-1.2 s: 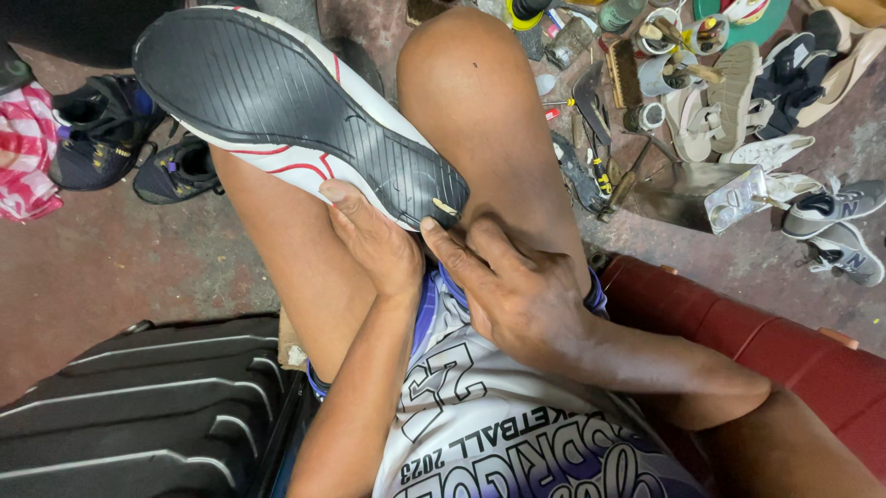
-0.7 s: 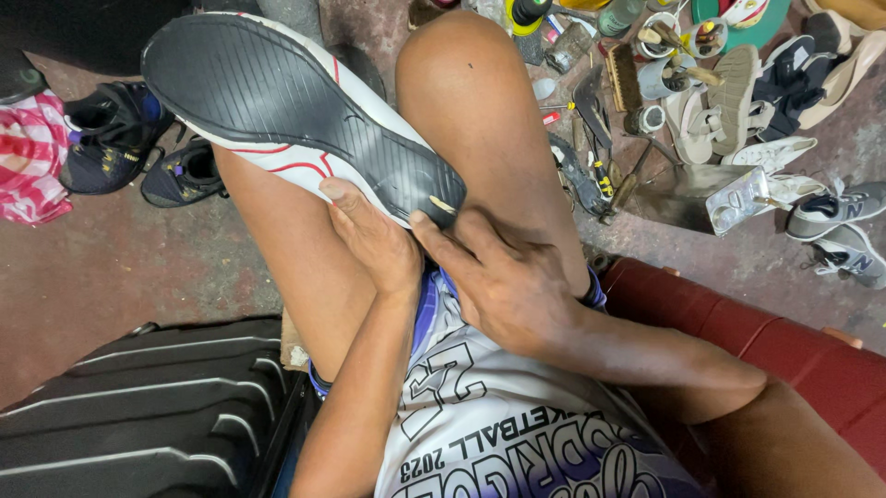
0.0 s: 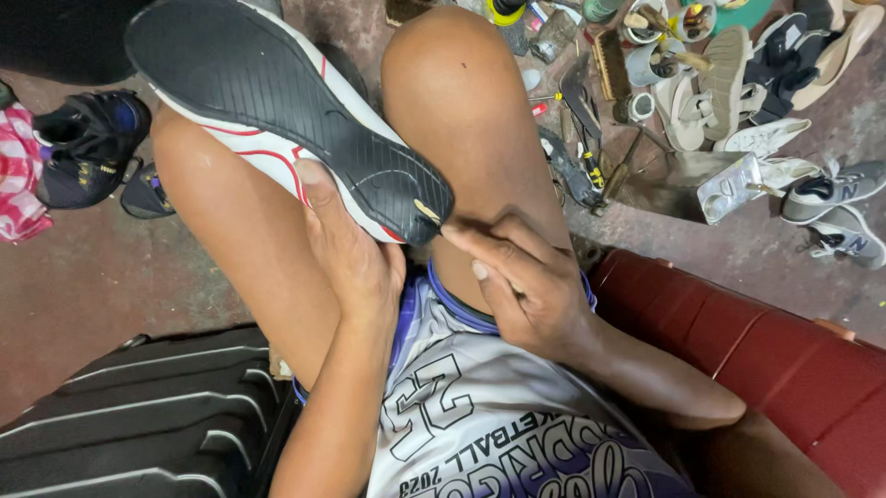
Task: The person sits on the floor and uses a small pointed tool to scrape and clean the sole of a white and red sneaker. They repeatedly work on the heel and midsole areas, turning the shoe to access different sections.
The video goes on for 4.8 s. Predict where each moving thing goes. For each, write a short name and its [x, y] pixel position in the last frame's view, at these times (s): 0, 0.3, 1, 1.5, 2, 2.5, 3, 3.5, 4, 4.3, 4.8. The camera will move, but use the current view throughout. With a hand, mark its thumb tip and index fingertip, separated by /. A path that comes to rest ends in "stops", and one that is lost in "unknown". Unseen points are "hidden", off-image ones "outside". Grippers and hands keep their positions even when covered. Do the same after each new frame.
white and red sneaker with black sole: [288, 122] [314, 123] [318, 116] [278, 105] [389, 188] [420, 241] [445, 275] [408, 241] [411, 231] [406, 237] [402, 242]
small pointed tool with wooden handle: [460, 246] [451, 248] [435, 231] [501, 208] [528, 135] [517, 110] [483, 133] [483, 74] [431, 190] [432, 200] [424, 198]
left hand: [295, 172]/[336, 130] [298, 148]/[336, 113] [298, 145]/[339, 115] [301, 178]/[340, 119] [374, 246]/[405, 196] [332, 361]/[387, 285] [322, 347]/[264, 293] [390, 182]/[346, 104] [379, 179]/[324, 127] [376, 196]/[319, 147] [367, 201]/[320, 154]
right hand: [485, 259]/[454, 224] [491, 271]/[462, 239] [476, 268]/[448, 229] [430, 240]/[499, 170] [476, 214]/[483, 70] [500, 213]/[442, 111] [511, 239]/[414, 159] [489, 126]/[461, 85] [473, 225]/[450, 188] [475, 238]/[447, 198] [474, 240]/[442, 198]

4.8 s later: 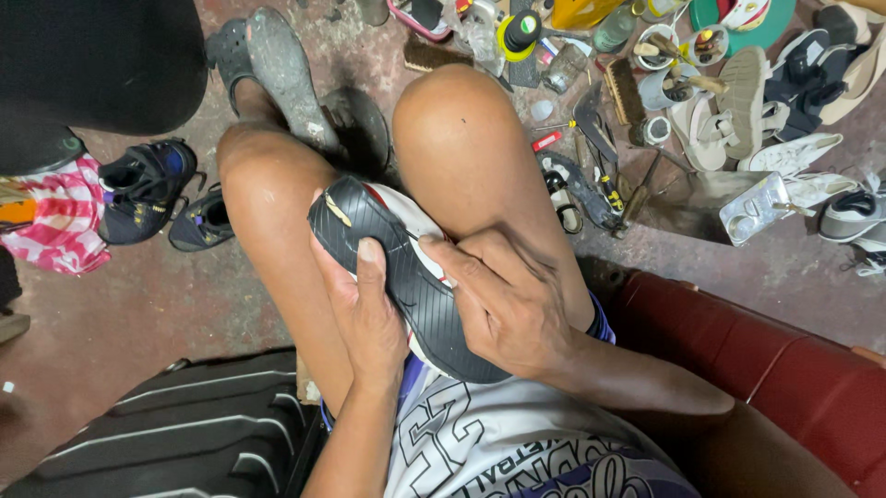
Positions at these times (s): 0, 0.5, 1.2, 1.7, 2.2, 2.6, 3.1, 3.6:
left hand: [367, 242]/[329, 199] [366, 236]/[334, 194] [371, 234]/[342, 197] [370, 234]/[337, 193] [369, 232]/[347, 194] [374, 234]/[356, 201] [360, 231]/[341, 196] [361, 234]/[334, 188]
right hand: [465, 276]/[431, 239] [455, 276]/[419, 234] [440, 264]/[409, 215] [465, 268]/[428, 224] [452, 275]/[421, 227] [444, 272]/[414, 224] [423, 270]/[388, 209] [467, 248]/[436, 202]

